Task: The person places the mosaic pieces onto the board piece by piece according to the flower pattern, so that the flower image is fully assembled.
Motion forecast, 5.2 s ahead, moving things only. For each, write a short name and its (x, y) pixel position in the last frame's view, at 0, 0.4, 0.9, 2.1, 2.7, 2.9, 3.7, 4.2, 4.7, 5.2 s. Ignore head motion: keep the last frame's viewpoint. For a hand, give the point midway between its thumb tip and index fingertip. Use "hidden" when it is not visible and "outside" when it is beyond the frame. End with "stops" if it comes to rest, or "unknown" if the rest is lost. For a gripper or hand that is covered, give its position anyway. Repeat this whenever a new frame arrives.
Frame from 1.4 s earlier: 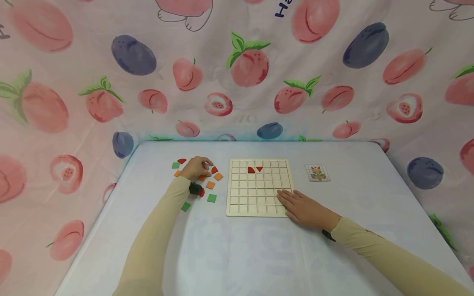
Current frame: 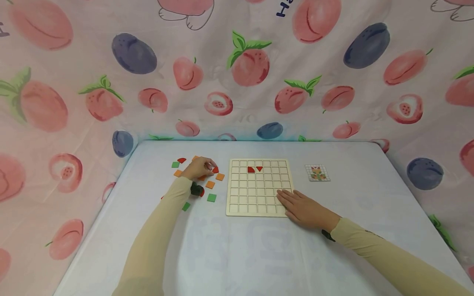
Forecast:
red quarter-circle tile: (216, 170) (216, 170) (216, 171) (217, 172) (223, 166) (233, 163) (263, 168) (268, 169) stops
left hand: (217, 171) (218, 171) (218, 172) (219, 172) (225, 166) (234, 164) (265, 169) (270, 170) stops

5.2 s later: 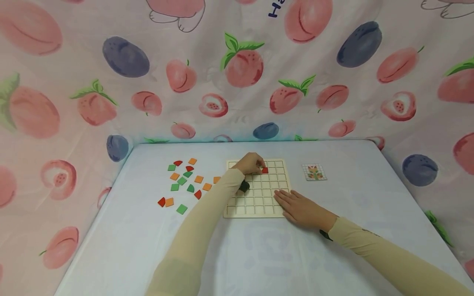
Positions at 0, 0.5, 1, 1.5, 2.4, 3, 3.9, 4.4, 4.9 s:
orange square tile: (199, 179) (199, 179) hidden hidden (199, 179) (201, 178) (240, 173) (247, 175) (249, 177)
left hand: (265, 171) (261, 163) (228, 170) (208, 177) (200, 179) (203, 178) (241, 175) (249, 177) (250, 178)

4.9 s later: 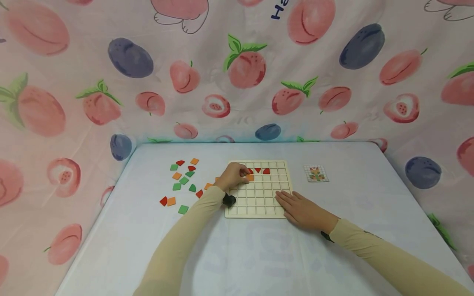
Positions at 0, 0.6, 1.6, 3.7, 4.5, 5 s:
orange square tile: (217, 179) (217, 179) (219, 180) (258, 178) stops
left hand: (252, 178) (229, 169) (220, 180) (259, 177) (256, 178) (246, 175)

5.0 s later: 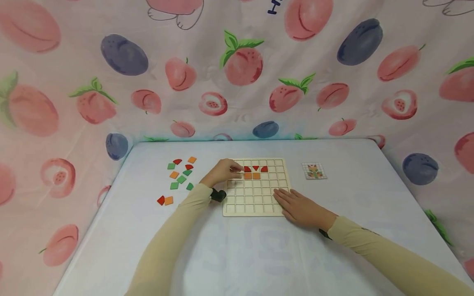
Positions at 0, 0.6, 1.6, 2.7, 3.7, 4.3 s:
orange square tile: (207, 185) (207, 185) (223, 175) (265, 174) stops
left hand: (244, 174) (211, 184) (225, 176) (266, 174) (266, 176) (260, 175)

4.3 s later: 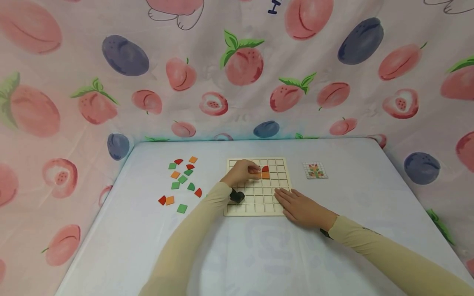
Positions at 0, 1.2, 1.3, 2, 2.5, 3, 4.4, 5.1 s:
orange square tile: (170, 200) (170, 200) (170, 200) (170, 198) (173, 196) (173, 195) (190, 180) (228, 179)
left hand: (261, 174) (190, 184) (186, 186) (176, 197) (177, 195) (175, 195) (192, 181) (230, 179)

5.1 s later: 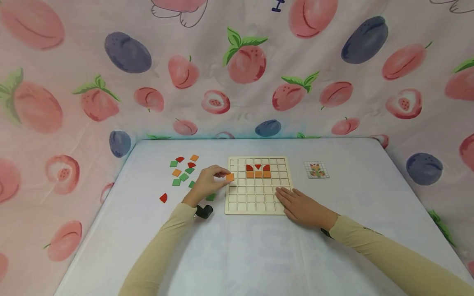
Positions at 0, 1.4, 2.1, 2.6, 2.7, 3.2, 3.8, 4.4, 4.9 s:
orange square tile: (230, 178) (258, 181) stops
left hand: (232, 178) (261, 182) (258, 183) (251, 178) (246, 176) (213, 168) (207, 184) (195, 184) (197, 183)

